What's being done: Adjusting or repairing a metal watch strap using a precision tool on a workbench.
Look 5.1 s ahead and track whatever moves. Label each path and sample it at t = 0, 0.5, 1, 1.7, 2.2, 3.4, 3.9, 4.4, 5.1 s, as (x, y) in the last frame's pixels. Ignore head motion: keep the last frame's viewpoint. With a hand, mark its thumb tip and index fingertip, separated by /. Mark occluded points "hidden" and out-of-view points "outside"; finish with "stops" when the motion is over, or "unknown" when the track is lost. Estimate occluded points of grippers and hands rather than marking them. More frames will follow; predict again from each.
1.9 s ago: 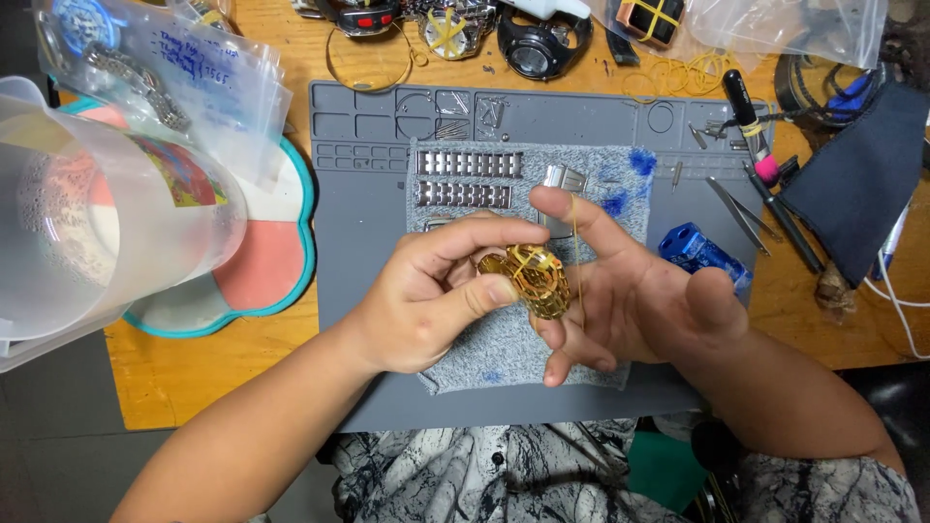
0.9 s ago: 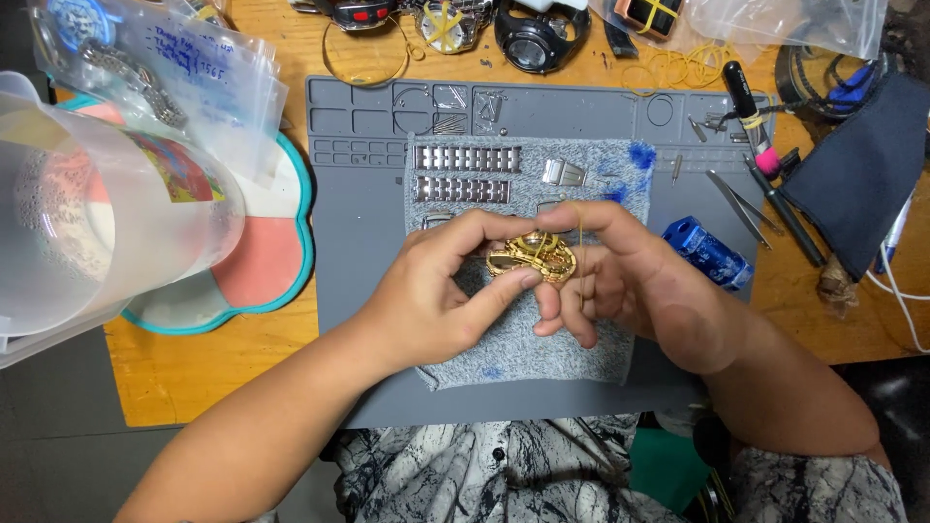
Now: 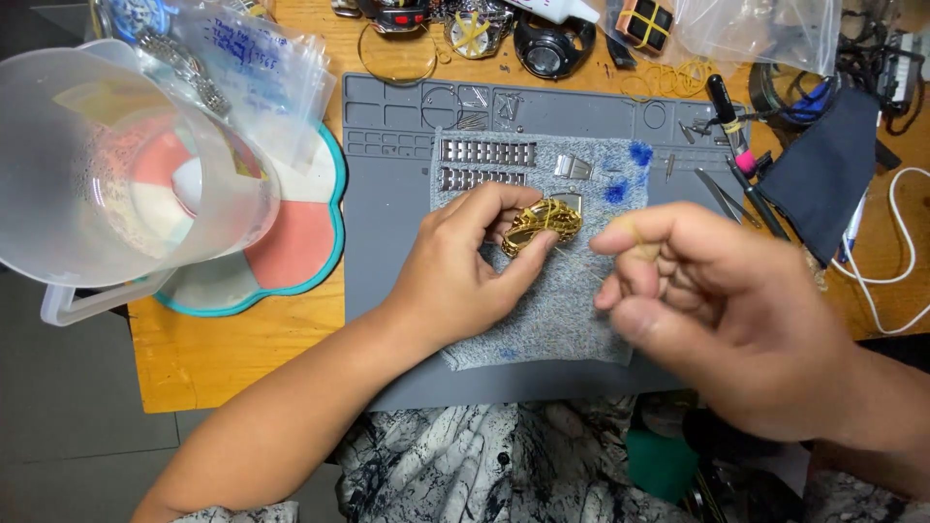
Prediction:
gold metal watch: (542, 225) (539, 224) (542, 266) (564, 267) (570, 280) (567, 249) (563, 263) (569, 262) (532, 249)
yellow rubber band: (634, 237) (596, 278) (560, 238) (568, 227) (609, 299) (614, 239) (621, 260) (611, 244) (581, 237)
left hand: (547, 240)/(537, 208) (545, 238)/(535, 209) (550, 271)/(542, 258) (553, 273)/(570, 241) (546, 280)/(582, 244) (559, 262)/(576, 222) (561, 274)/(567, 241) (557, 277)/(559, 241) (548, 254)/(538, 217)
right hand: (621, 313)/(592, 245) (591, 357)/(576, 291) (587, 330)/(600, 329) (581, 344)/(576, 301) (611, 307)/(610, 300) (721, 314)/(582, 220) (757, 286)/(584, 253) (638, 327)/(586, 230) (530, 290)/(544, 201)

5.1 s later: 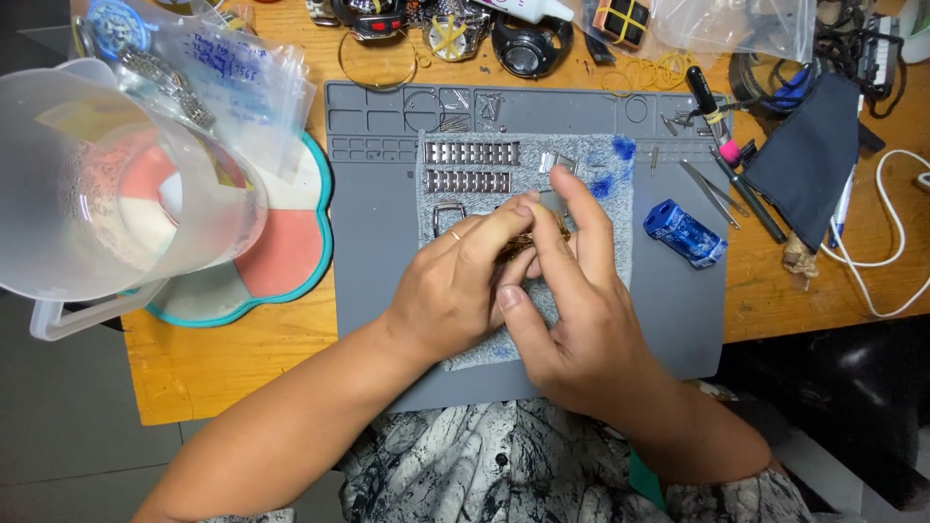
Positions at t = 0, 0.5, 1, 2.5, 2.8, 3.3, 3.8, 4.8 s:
gold metal watch: (516, 247) (560, 241) (568, 248) (549, 222) (547, 217) (537, 230) (544, 247) (522, 275)
yellow rubber band: (564, 232) hidden hidden (575, 242) (567, 249) (565, 260) (594, 200) (557, 294)
left hand: (533, 251)/(520, 215) (530, 257)/(549, 203) (550, 274)/(568, 225) (531, 242)/(547, 208) (532, 232)/(548, 209) (514, 214)/(534, 233) (527, 223)/(549, 248) (501, 209)/(523, 224)
right hand: (515, 287)/(526, 199) (527, 313)/(532, 243) (549, 338)/(560, 272) (596, 256)/(607, 224) (580, 326)/(581, 291) (600, 276)/(592, 281) (585, 216)/(595, 201) (550, 298)/(574, 310)

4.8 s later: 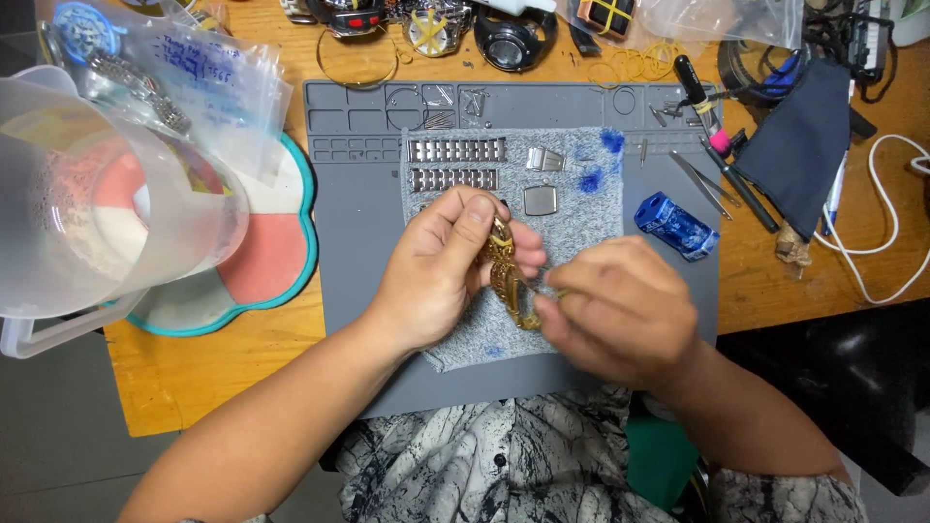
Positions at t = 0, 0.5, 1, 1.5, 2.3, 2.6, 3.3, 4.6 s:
gold metal watch: (507, 273) (459, 272) (495, 249) (539, 226) (541, 248) (539, 251) (539, 252) (528, 246)
yellow rubber band: (543, 292) (610, 200) (664, 126) stops
left hand: (485, 207)/(508, 221) (464, 203)/(466, 210) (483, 233)/(497, 229) (542, 258)/(533, 195) (540, 266)/(536, 219) (528, 253)/(536, 226) (529, 241)/(538, 229) (518, 240)/(516, 224)
right hand: (535, 297)/(561, 308) (660, 198)/(678, 224) (510, 329)/(504, 278) (564, 239)/(545, 213) (569, 235)/(550, 227) (568, 222)/(543, 238) (562, 221)/(549, 247) (548, 226)/(545, 224)

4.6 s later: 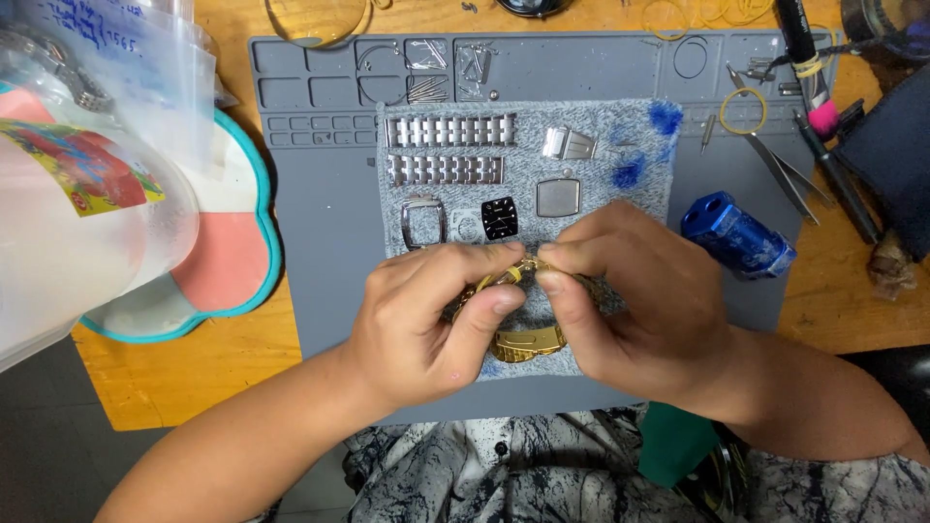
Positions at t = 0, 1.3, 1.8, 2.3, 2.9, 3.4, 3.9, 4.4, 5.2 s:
gold metal watch: (523, 298) (521, 298) (527, 301) (540, 337) (532, 339) (534, 339) (527, 305) (552, 309) (587, 349)
left hand: (507, 296)/(511, 261) (518, 301)/(521, 255) (530, 334)/(524, 273) (541, 390)/(535, 323) (534, 396)/(529, 318) (545, 392)/(528, 317) (527, 326)/(520, 266) (561, 351)/(569, 267) (560, 421)/(581, 423)
right hand: (552, 274)/(551, 265) (559, 278)/(559, 255) (559, 312)/(561, 285) (564, 362)/(579, 329) (562, 357)/(564, 335) (560, 363)/(564, 331) (565, 301)/(559, 283) (593, 342)/(588, 313) (632, 441)/(682, 501)

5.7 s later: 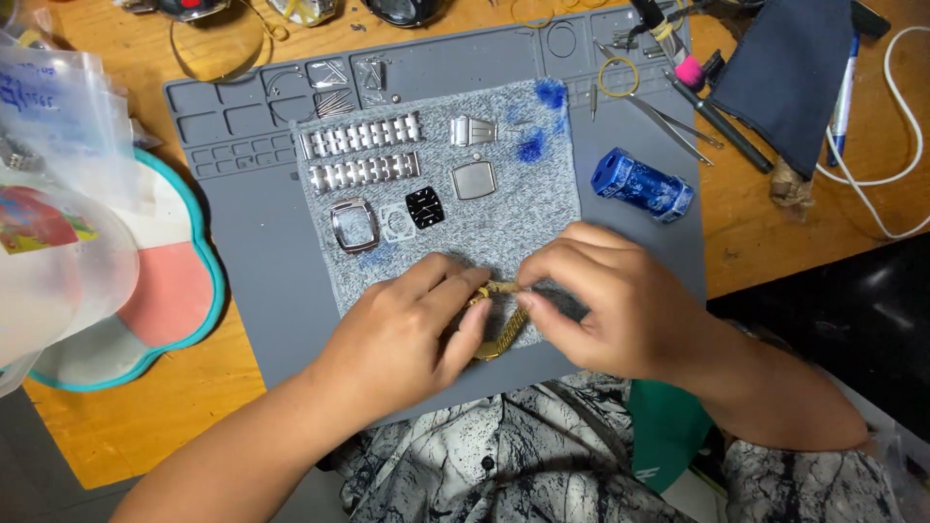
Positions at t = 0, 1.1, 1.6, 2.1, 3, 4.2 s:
gold metal watch: (498, 315) (479, 302) (478, 304) (475, 305) (478, 304) (480, 293)
small metal spring bar: hidden (490, 268) (491, 268) (485, 268) hidden (520, 225)
left hand: (484, 307)/(490, 272) (472, 277)/(471, 252) (472, 279)/(466, 254) (466, 274)/(466, 256) (461, 275)/(464, 254) (462, 281)/(468, 276)
right hand: (524, 293)/(525, 289) (502, 267)/(496, 266) (506, 275)/(498, 273) (495, 273)/(485, 272) (518, 235)/(513, 231) (500, 273)/(503, 290)

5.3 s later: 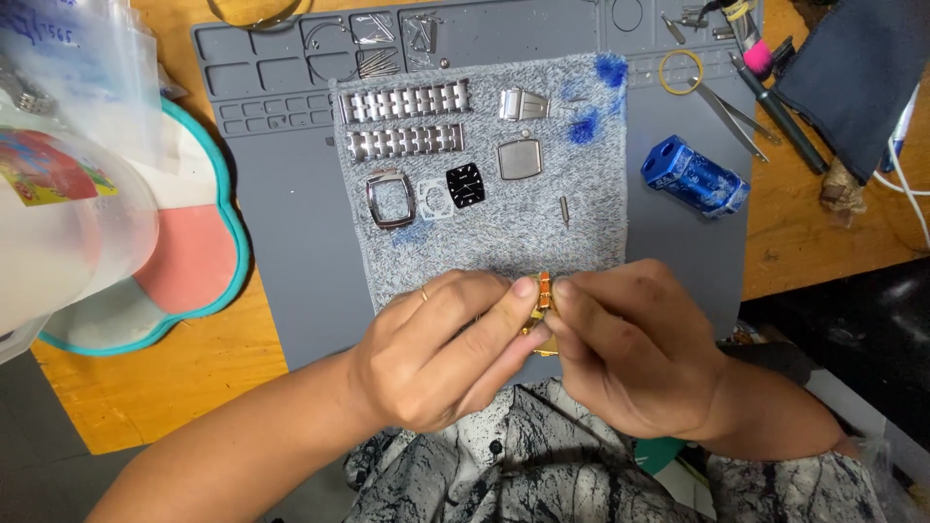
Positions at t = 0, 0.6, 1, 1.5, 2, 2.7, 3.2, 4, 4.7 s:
gold metal watch: (542, 304) (537, 310) (536, 317) (524, 292) (547, 300) (553, 290) (567, 272) (544, 286) (535, 301)
left hand: (537, 331)/(525, 289) (532, 340)/(529, 295) (533, 319)/(533, 274) (521, 280)/(531, 260) (540, 284)/(542, 259) (542, 284)/(542, 252) (553, 270)/(550, 242) (540, 269)/(537, 246) (527, 270)/(529, 257)
right hand: (557, 326)/(557, 297) (564, 337)/(560, 310) (574, 318)/(567, 291) (574, 289)/(558, 269) outside outside (729, 7)/(740, 6) (568, 275)/(564, 255) (562, 275)/(548, 266)

